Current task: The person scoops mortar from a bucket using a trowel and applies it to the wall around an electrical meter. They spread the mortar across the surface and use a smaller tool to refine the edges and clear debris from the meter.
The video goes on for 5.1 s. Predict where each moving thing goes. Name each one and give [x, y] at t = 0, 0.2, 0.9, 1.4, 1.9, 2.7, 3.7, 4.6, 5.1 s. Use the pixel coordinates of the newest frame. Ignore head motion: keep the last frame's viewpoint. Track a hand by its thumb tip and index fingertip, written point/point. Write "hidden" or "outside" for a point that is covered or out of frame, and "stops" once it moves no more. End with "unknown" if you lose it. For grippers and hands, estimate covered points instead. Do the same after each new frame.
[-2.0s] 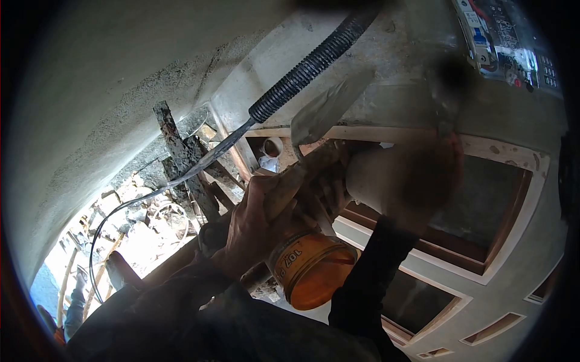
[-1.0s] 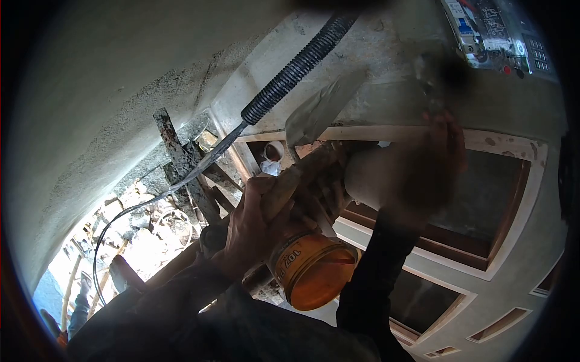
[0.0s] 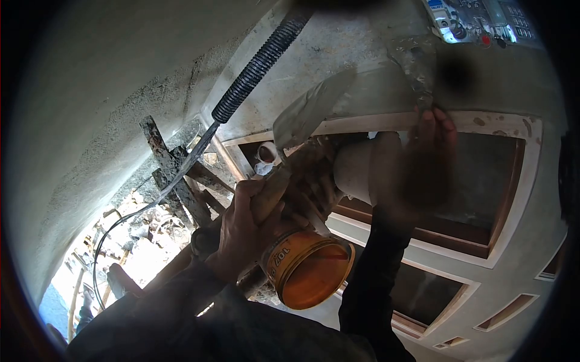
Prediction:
pointed trowel with wooden handle: [286, 138] [285, 136] [277, 133] [275, 132] [282, 134] [282, 134] [280, 130] hidden hidden
small metal putty knife: [422, 92] [438, 111] [432, 127] [406, 76] [411, 68] [406, 81] [402, 54] hidden hidden
left hand: [281, 204]/[261, 183] [280, 204]/[260, 181] [276, 202]/[254, 179] [273, 199]/[252, 180] [277, 202]/[257, 182] [277, 201]/[256, 181] [277, 201]/[255, 177] [272, 199]/[270, 163] [275, 185]/[262, 150]
right hand: [429, 113]/[434, 109] [443, 144]/[448, 141] [433, 164]/[441, 158] [406, 104]/[416, 83] [414, 97]/[416, 72] [405, 110]/[405, 79] [407, 84]/[400, 52] [389, 94]/[395, 73] [218, 138]/[224, 100]

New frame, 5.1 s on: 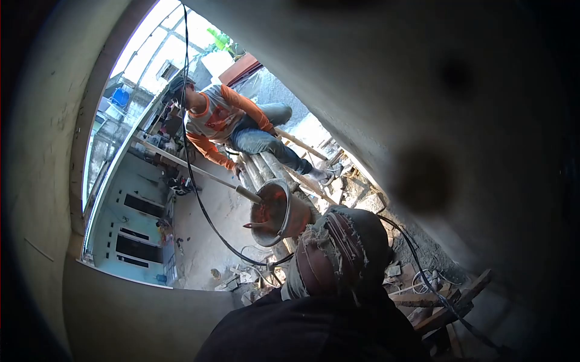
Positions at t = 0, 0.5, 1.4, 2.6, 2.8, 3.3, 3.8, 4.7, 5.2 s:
left hand: outside outside/[477, 356] outside outside/[469, 356] outside/[471, 356] outside/[468, 359] stops

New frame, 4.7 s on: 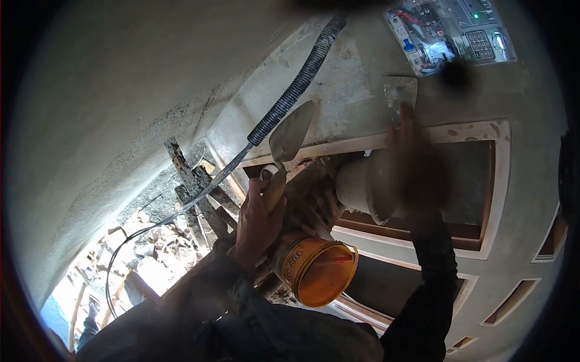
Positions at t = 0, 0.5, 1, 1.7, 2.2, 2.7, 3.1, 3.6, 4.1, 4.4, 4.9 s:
pointed trowel with wooden handle: [282, 154] [280, 153] [283, 152] [303, 163] [355, 185] [391, 187] [387, 178] [353, 176] [356, 186] [347, 189] [316, 175]
small metal putty knife: [401, 110] [401, 127] [389, 134] [394, 238] [397, 239] [400, 220] [395, 202] [376, 190] [398, 206] [390, 201] [360, 165]
left hand: [283, 198]/[267, 182] [282, 198]/[266, 182] [284, 197]/[267, 181] [284, 203]/[278, 187] [323, 219]/[325, 197] [373, 209]/[372, 192] [364, 206]/[367, 190] [331, 211]/[331, 191] [333, 218]/[329, 201] [325, 224]/[317, 205] [291, 214]/[281, 197]
right hand: [393, 129]/[404, 101] [396, 155]/[407, 124] [385, 158]/[390, 130] [398, 251]/[395, 245] [396, 243]/[397, 239] [403, 224]/[406, 218] [401, 204]/[402, 194] [384, 189]/[383, 186] [406, 211]/[402, 207] [400, 217]/[404, 205] [374, 176]/[366, 175]

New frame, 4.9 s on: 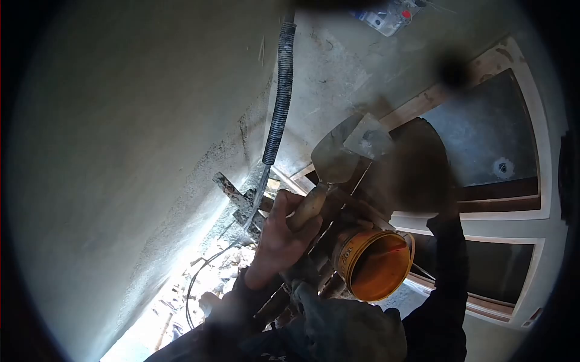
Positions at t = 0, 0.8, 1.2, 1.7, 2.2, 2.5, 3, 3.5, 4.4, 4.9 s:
pointed trowel with wooden handle: [332, 174] [326, 159] [321, 159] [320, 156] [306, 154] [308, 154] [309, 155] [310, 155] [312, 147] [305, 158]
small metal putty knife: [382, 148] [398, 161] [364, 171] [362, 139] [340, 51] [331, 28] [329, 31] [347, 28] [358, 118] [328, 42]
left hand: [316, 217]/[303, 203] [317, 207]/[301, 192] [329, 208]/[310, 195] [329, 207]/[308, 194] [318, 200]/[298, 189] [320, 199]/[300, 189] [321, 201]/[301, 190] [320, 200]/[302, 190] [325, 201]/[304, 187] [319, 204]/[300, 193]
right hand: [400, 156]/[393, 157] [410, 183]/[409, 175] [368, 192]/[371, 177] [361, 165]/[366, 152] [343, 62]/[347, 53] [334, 35]/[336, 30] [328, 39]/[336, 34] [347, 35]/[353, 33] [365, 139]/[368, 128] [331, 51]/[335, 50]

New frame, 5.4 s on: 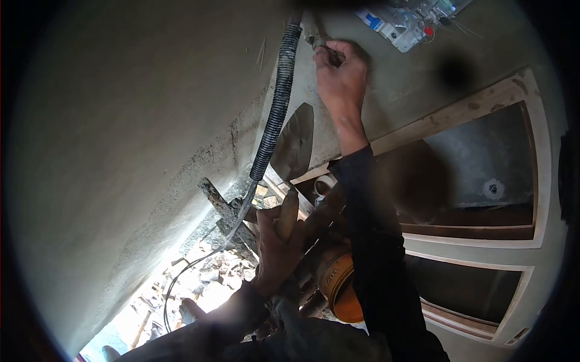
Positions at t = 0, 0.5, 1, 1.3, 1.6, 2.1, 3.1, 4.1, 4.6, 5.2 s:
pointed trowel with wooden handle: [288, 171] [293, 171] [292, 173] [289, 173] [290, 175] [289, 172] [304, 168] [304, 176] stops
small metal putty knife: [318, 41] [368, 73] [347, 48] [341, 20] [391, 78] [327, 29] [362, 161] [410, 115] [393, 84] [384, 114]
left hand: [298, 221]/[279, 207] [304, 223]/[285, 210] [303, 224]/[284, 211] [303, 224]/[282, 212] [302, 224]/[282, 211] [300, 221]/[281, 207] [313, 223]/[292, 206] [311, 230]/[292, 215] stops
right hand: [320, 48]/[327, 45] [372, 86]/[375, 81] [350, 58]/[358, 53] [344, 30]/[350, 28] [403, 87]/[405, 83] [330, 37]/[336, 34] [384, 200]/[389, 186] [420, 136]/[424, 130] [401, 96]/[404, 92] [395, 133]/[399, 126]

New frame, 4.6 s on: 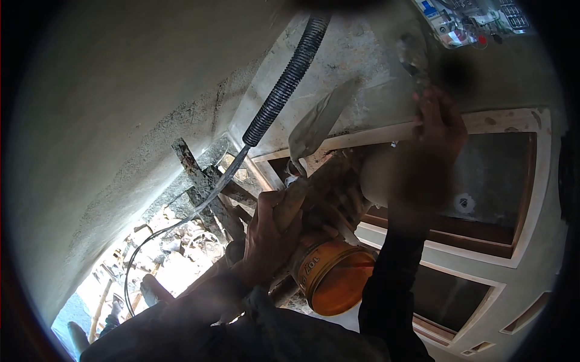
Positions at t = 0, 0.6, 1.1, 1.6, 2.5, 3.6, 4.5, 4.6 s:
pointed trowel with wooden handle: [301, 150] [301, 152] [300, 149] [292, 143] [291, 144] [291, 145] [335, 173] [336, 176]
small metal putty knife: [420, 77] [407, 103] [427, 125] [397, 43] [397, 26] [375, 25] [376, 159] [377, 165]
left hand: [300, 213]/[282, 192] [301, 214]/[283, 194] [299, 210]/[280, 190] [294, 204]/[273, 184] [293, 204]/[273, 183] [295, 204]/[274, 184] [316, 219]/[303, 204] [315, 220]/[303, 204]
right hand: [426, 90]/[427, 88] [414, 125]/[418, 119] [437, 151]/[439, 146] [403, 52]/[404, 49] [400, 33]/[404, 35] [371, 31]/[374, 33] [381, 184]/[385, 173] [380, 189]/[383, 179]

